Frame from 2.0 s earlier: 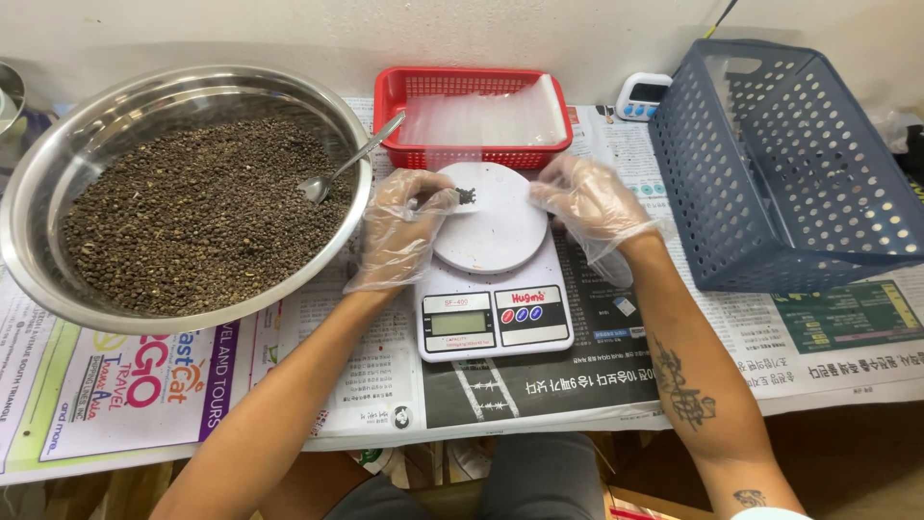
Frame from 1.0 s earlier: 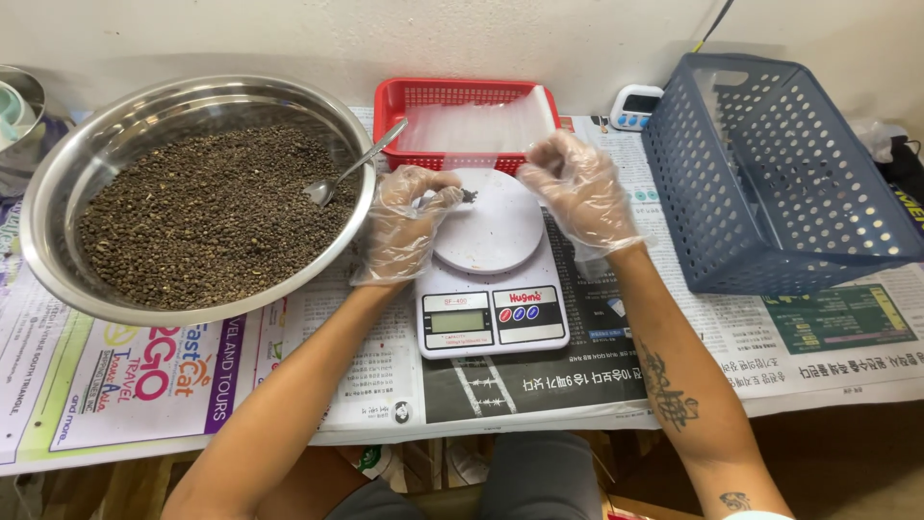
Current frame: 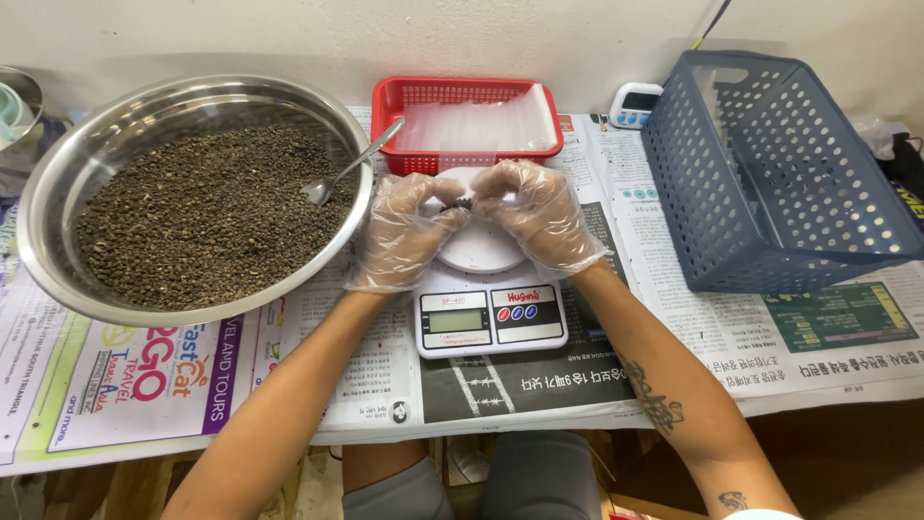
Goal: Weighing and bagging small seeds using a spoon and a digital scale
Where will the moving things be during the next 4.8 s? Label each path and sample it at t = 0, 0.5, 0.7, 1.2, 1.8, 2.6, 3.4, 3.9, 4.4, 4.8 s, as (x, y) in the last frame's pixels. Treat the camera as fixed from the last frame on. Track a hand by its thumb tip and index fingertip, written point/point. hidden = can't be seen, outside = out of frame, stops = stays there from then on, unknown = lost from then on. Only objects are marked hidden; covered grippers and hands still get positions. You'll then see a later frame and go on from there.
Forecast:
clear plastic seed bag: (462, 188) (461, 190) (466, 191) (468, 187) (474, 187) (605, 202) (780, 211) (749, 211) (737, 209) (743, 197)
left hand: (471, 212)/(467, 192) (463, 213)/(462, 186) (465, 199)/(462, 187) (464, 198)/(453, 175) (461, 204)/(463, 194) (591, 211)/(597, 206) (777, 206)/(774, 202) (756, 183)/(757, 158) (762, 179)/(747, 150) (778, 178)/(736, 168)
right hand: (464, 207)/(468, 185) (466, 200)/(469, 185) (470, 193)/(473, 185) (469, 189)/(476, 175) (471, 187)/(477, 175) (604, 217)/(601, 200) (799, 247)/(776, 238) (771, 251)/(756, 260) (752, 258)/(739, 268) (755, 236)/(729, 223)

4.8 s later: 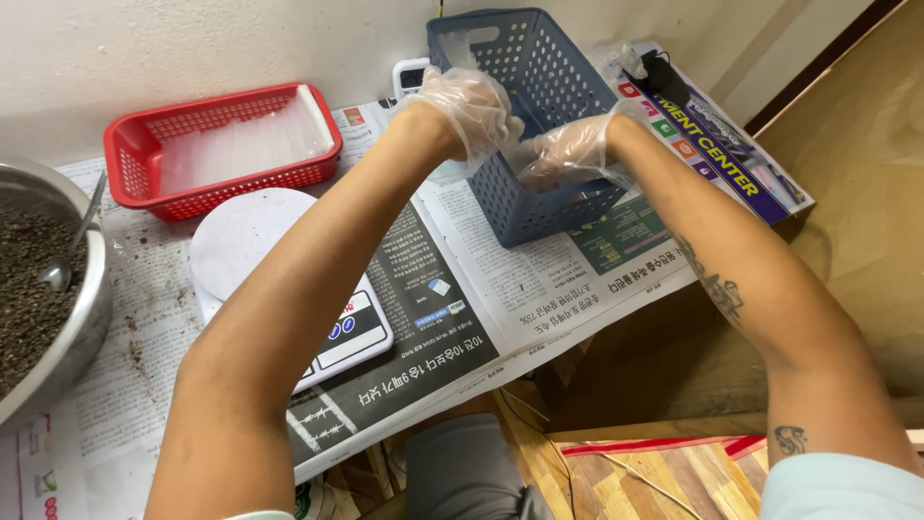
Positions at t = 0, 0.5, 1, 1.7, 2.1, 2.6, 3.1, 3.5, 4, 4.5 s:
clear plastic seed bag: (508, 149) (495, 124) hidden hidden hidden hidden hidden hidden hidden hidden
clear plastic seed bag: hidden hidden hidden hidden hidden (183, 137) (183, 130) (213, 113) (202, 204) (193, 243)
left hand: (520, 125)/(492, 123) (403, 104)/(397, 100) (237, 165)/(232, 148) (201, 165)/(183, 164) (171, 155)/(170, 156) (179, 136)/(181, 145) (159, 126)/(161, 132) (188, 101)/(193, 102) (215, 215)/(203, 215) (188, 243)/(208, 253)
right hand: (529, 182)/(515, 174) (499, 66)/(499, 122) (421, 58)/(438, 11) (259, 174)/(240, 170) (214, 173)/(205, 139) (214, 169)/(211, 139) (220, 159)/(215, 121) (209, 78)/(204, 63) (189, 191)/(230, 197) (173, 232)/(172, 199)

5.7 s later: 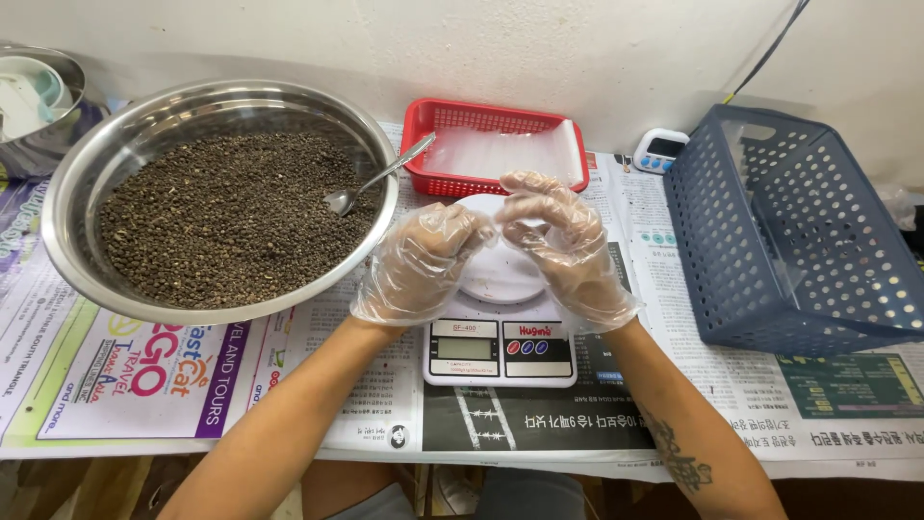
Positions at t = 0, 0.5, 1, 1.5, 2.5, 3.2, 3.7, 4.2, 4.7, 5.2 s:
clear plastic seed bag: (494, 225) (491, 235) (498, 248) (483, 262) (115, 140) (115, 148) (135, 155) (152, 162) (209, 173) (216, 166)
metal spoon: (378, 176) (378, 176) (378, 176) (378, 176) (349, 166) (280, 184) (359, 157) (359, 142) (284, 170) (352, 129)
left hand: (483, 224)/(472, 245) (485, 219)/(477, 218) (494, 222)/(495, 224) (487, 232)/(478, 244) (121, 117)/(103, 144) (121, 119)/(103, 142) (155, 130)/(120, 151) (175, 148)/(139, 164) (223, 188)/(203, 183) (226, 188)/(204, 187)
right hand: (497, 232)/(494, 216) (492, 261)/(484, 247) (467, 264)/(463, 233) (463, 274)/(445, 248) (342, 159)/(376, 153) (317, 174)/(294, 179) (392, 154)/(375, 161) (388, 130)/(377, 137) (288, 157)/(325, 180) (353, 147)/(385, 136)

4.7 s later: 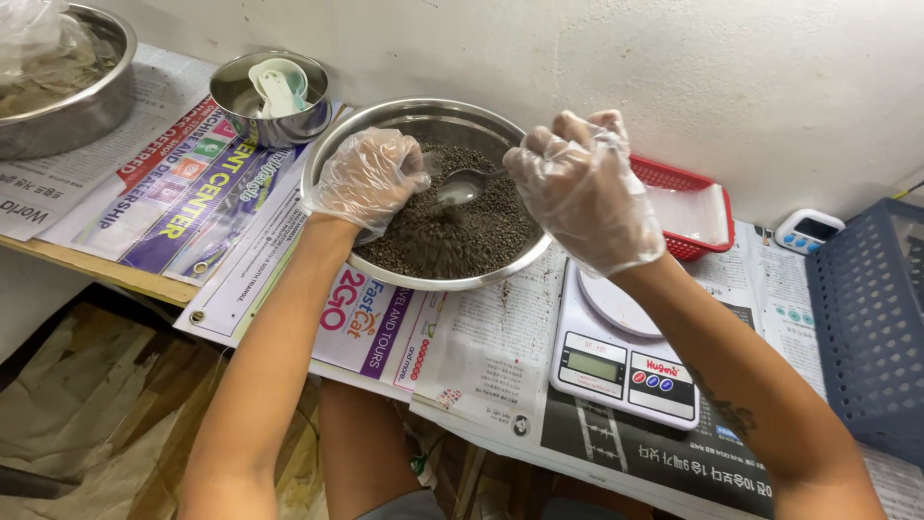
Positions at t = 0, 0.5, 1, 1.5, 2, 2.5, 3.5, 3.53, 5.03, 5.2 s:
clear plastic seed bag: (419, 168) (425, 164) (439, 172) (456, 177) (449, 177) (446, 162) (450, 171) (450, 171) (419, 115) (426, 133)
metal spoon: (497, 176) (535, 155) (536, 165) (548, 156) (513, 154) (533, 143) (552, 146) (552, 146) (522, 174) (531, 163)
left hand: (424, 181)/(411, 174) (425, 181)/(413, 178) (437, 176)/(417, 177) (453, 188)/(437, 176) (455, 191)/(441, 177) (432, 167)/(423, 172) (435, 179)/(428, 175) (434, 179)/(428, 175) (430, 113)/(444, 125) (439, 134)/(435, 141)
right hand: (510, 167)/(526, 190) (535, 170)/(562, 166) (557, 153)/(557, 167) (564, 150)/(573, 153) (543, 128)/(558, 151) (558, 126)/(565, 135) (572, 140)/(574, 141) (572, 141)/(574, 142) (534, 165)/(532, 186) (540, 155)/(545, 160)

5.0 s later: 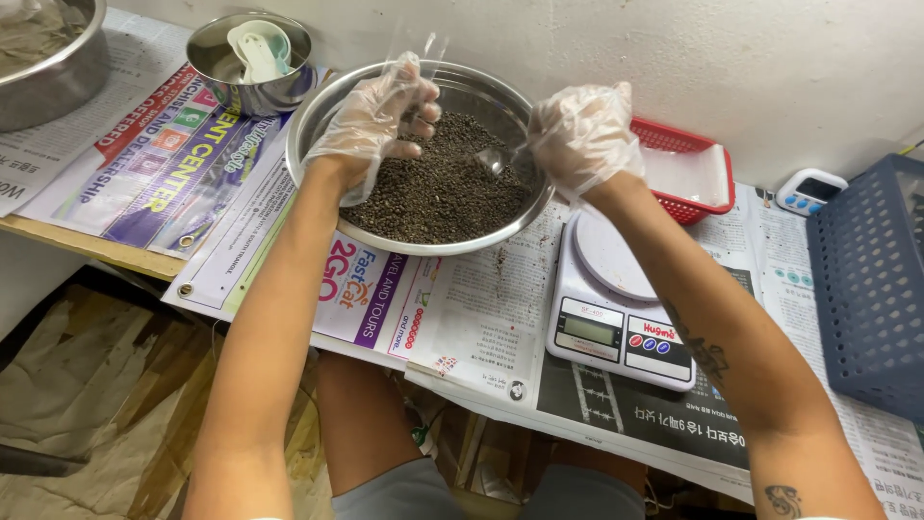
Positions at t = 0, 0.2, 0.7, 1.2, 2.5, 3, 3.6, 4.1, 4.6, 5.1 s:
clear plastic seed bag: (409, 84) (417, 103) (438, 127) (424, 95) (687, 199) (675, 196) (693, 212) (670, 208) (673, 225) (662, 228)
metal spoon: (520, 146) (529, 134) (532, 109) (550, 105) (533, 164) stops
left hand: (421, 81)/(436, 95) (431, 105)/(427, 112) (441, 159)/(427, 133) (442, 100)/(416, 130) (875, 365)/(855, 386) unknown
right hand: (533, 136)/(530, 159) (539, 125)/(544, 130) (549, 99)/(555, 100) (578, 93)/(575, 106) (697, 190)/(707, 190) (684, 196)/(692, 203) (706, 212)/(714, 208) (690, 209)/(695, 200) (680, 220)/(678, 213) (673, 233)/(676, 230)

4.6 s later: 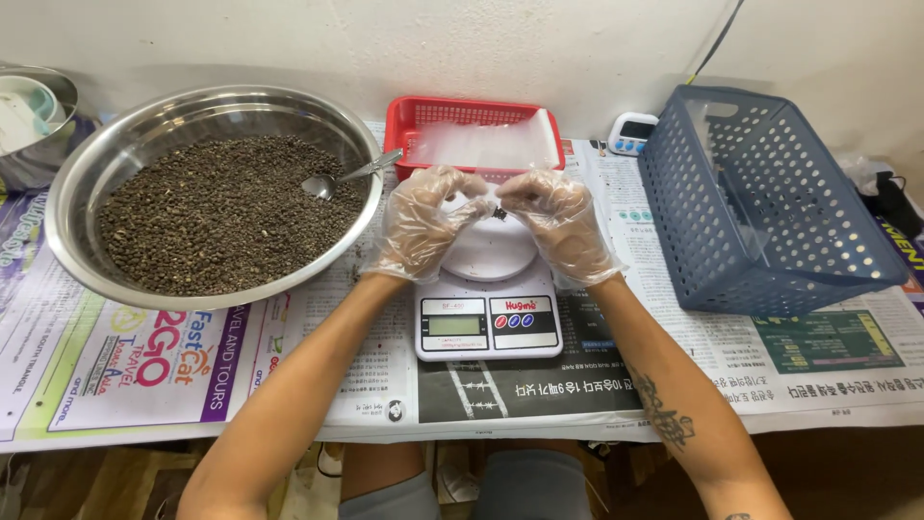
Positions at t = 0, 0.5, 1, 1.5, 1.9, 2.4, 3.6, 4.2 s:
clear plastic seed bag: (494, 199) (489, 204) (491, 204) (488, 216) (481, 217) (486, 223) (486, 223) (474, 229)
left hand: (491, 206)/(485, 188) (492, 222)/(489, 201) (478, 210)/(472, 213) (465, 207)/(470, 186) (460, 220)/(467, 186) (462, 212)/(455, 177) (457, 198)/(438, 184) (449, 210)/(435, 194)
right hand: (492, 195)/(491, 188) (495, 208)/(498, 204) (487, 201)/(487, 195) (500, 201)/(519, 158) (490, 215)/(499, 206) (499, 207)/(506, 207) (515, 203)/(516, 202) (478, 226)/(486, 225)

